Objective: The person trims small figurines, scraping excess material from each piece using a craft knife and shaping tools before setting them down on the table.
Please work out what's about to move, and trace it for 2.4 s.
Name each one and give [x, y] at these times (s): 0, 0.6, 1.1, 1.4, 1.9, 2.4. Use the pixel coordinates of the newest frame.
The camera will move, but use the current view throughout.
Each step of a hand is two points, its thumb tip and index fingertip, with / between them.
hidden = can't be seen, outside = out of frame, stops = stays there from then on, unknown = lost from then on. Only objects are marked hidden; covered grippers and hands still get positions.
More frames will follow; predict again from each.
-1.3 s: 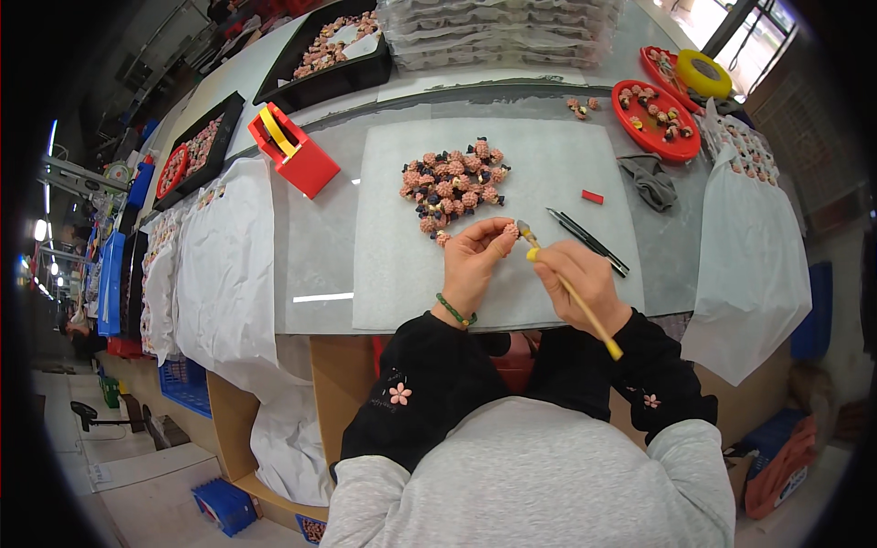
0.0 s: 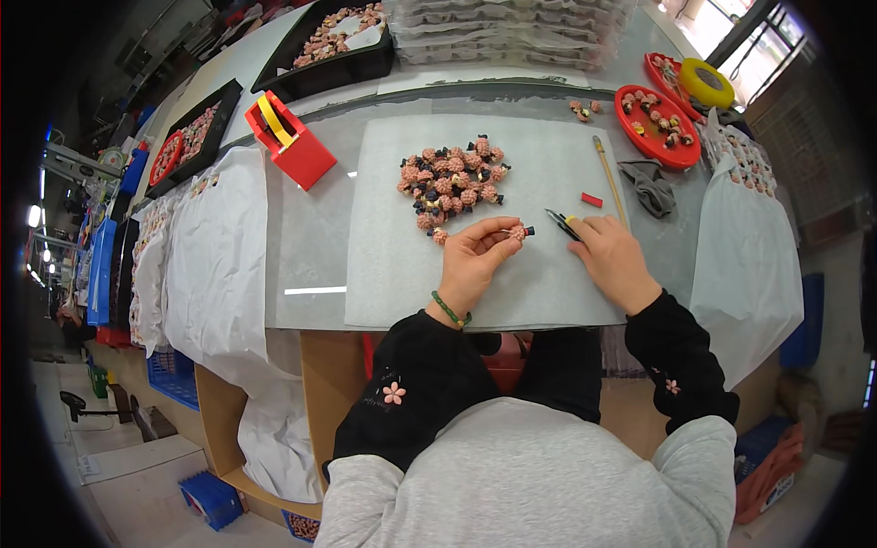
black pen-shaped tool: [574, 233] [600, 239] stops
right hand: [585, 242]/[575, 222] [568, 238]/[564, 220] [550, 246]/[553, 226] [551, 245]/[555, 225] [548, 247]/[558, 235] [550, 246]/[552, 230]

